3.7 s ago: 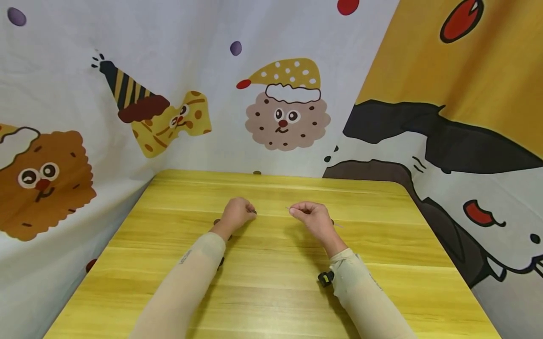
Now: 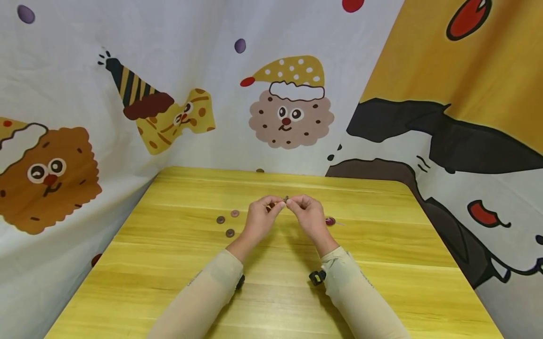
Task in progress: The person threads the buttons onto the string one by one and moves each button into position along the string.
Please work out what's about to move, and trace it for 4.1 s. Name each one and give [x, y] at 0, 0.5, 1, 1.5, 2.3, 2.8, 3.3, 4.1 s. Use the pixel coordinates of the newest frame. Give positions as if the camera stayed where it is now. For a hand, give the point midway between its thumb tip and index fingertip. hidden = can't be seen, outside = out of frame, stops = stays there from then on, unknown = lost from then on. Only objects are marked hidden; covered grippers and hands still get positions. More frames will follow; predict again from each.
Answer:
dark brown button: [287, 199] [283, 201] [283, 204] [282, 204] [287, 209] [294, 213] [304, 216] [320, 221]
thin pale string: hidden hidden hidden hidden [283, 207] [288, 210] [293, 211] [299, 214]
right hand: [288, 202] [287, 204] [286, 205] [283, 205] [285, 211] [295, 215] [304, 219] [320, 223]

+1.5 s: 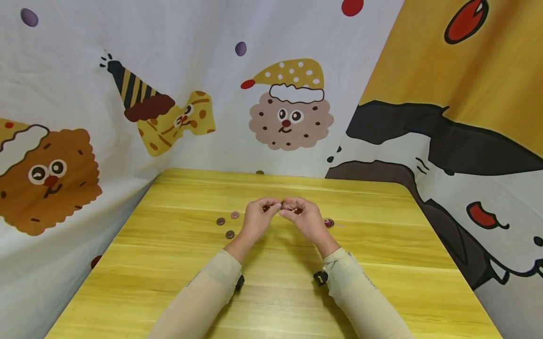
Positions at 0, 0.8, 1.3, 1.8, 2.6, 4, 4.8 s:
dark brown button: [283, 205] [287, 210] [294, 215] [304, 218] [320, 223] [324, 225] hidden
thin pale string: hidden [283, 209] [288, 211] [293, 212] [299, 215] [300, 218] [286, 213]
right hand: [283, 207] [285, 213] [295, 217] [304, 220] [320, 225] [332, 218] [293, 208]

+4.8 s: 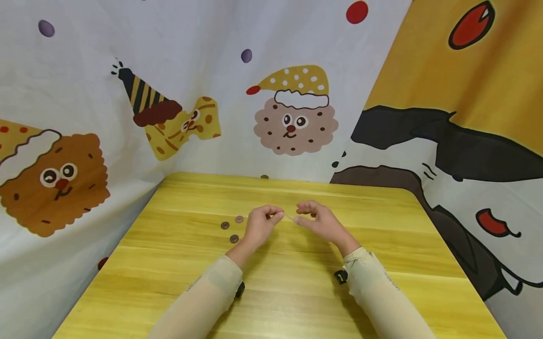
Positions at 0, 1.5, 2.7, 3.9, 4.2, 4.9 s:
left hand: [285, 213] [287, 213] [262, 210] [236, 240] [237, 241] [242, 233]

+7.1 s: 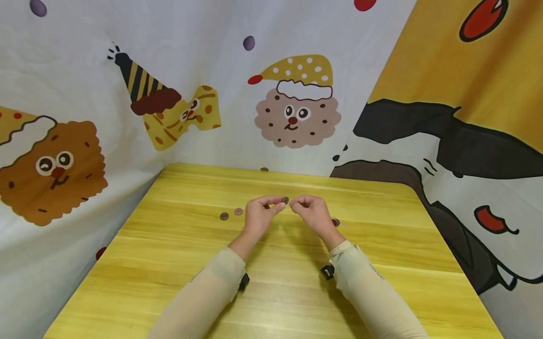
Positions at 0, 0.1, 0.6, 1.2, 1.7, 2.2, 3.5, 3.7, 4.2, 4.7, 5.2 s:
dark brown button: [285, 201] [286, 201] [288, 201] [290, 203] [287, 207] [288, 208] [291, 211] [300, 212] [315, 218] [321, 221] [324, 223]
thin pale string: hidden hidden hidden hidden hidden hidden [287, 210] [291, 209] [298, 212] stops
left hand: [286, 202] [287, 202] [290, 203] [290, 205] [288, 207] [288, 208] [288, 209] [286, 208] [284, 209] [278, 204] [277, 207]
right hand: [292, 205] [291, 205] [292, 206] [291, 206] [289, 206] [289, 207] [290, 211] [298, 214] [316, 220] [321, 222] [324, 223]

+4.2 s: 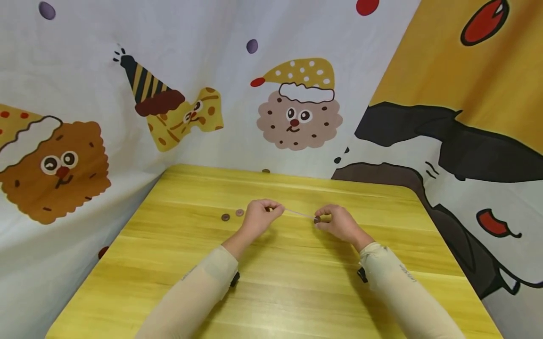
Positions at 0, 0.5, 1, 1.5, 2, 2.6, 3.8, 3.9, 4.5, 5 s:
pale pink button: [240, 213] [240, 213] [240, 213] [240, 213] [240, 213] [240, 213] [241, 212] [242, 212] [256, 204] [270, 196]
thin pale string: [300, 214] [299, 212] [300, 214] [286, 211] [285, 210] [287, 210] [291, 210] [290, 210] [292, 208] [289, 203]
left hand: [285, 210] [280, 205] [278, 208] [284, 210] [285, 211] [281, 208] [243, 212] [243, 212] [248, 208] [270, 196]
right hand: [317, 221] [322, 224] [325, 225] [289, 204] [285, 210] [290, 213] [293, 213] [293, 213] [294, 211] [292, 207]

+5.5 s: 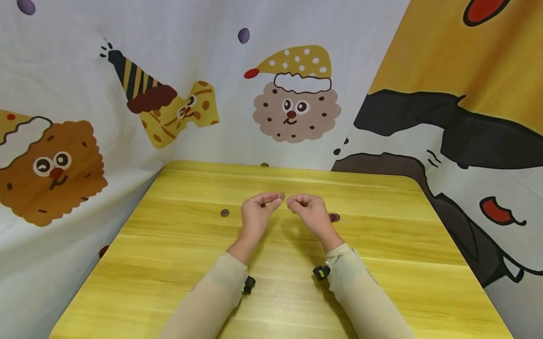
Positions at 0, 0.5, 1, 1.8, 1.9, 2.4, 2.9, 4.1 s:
pale pink button: [281, 197] [283, 198] [284, 198] [285, 200] [284, 202] [283, 204] [285, 207] [322, 217]
left hand: [283, 197] [285, 199] [285, 200] [285, 197] [284, 197] [284, 199] [286, 198] [268, 193]
right hand: [289, 202] [289, 202] [288, 201] [288, 201] [288, 202] [286, 203] [282, 206] [322, 220]

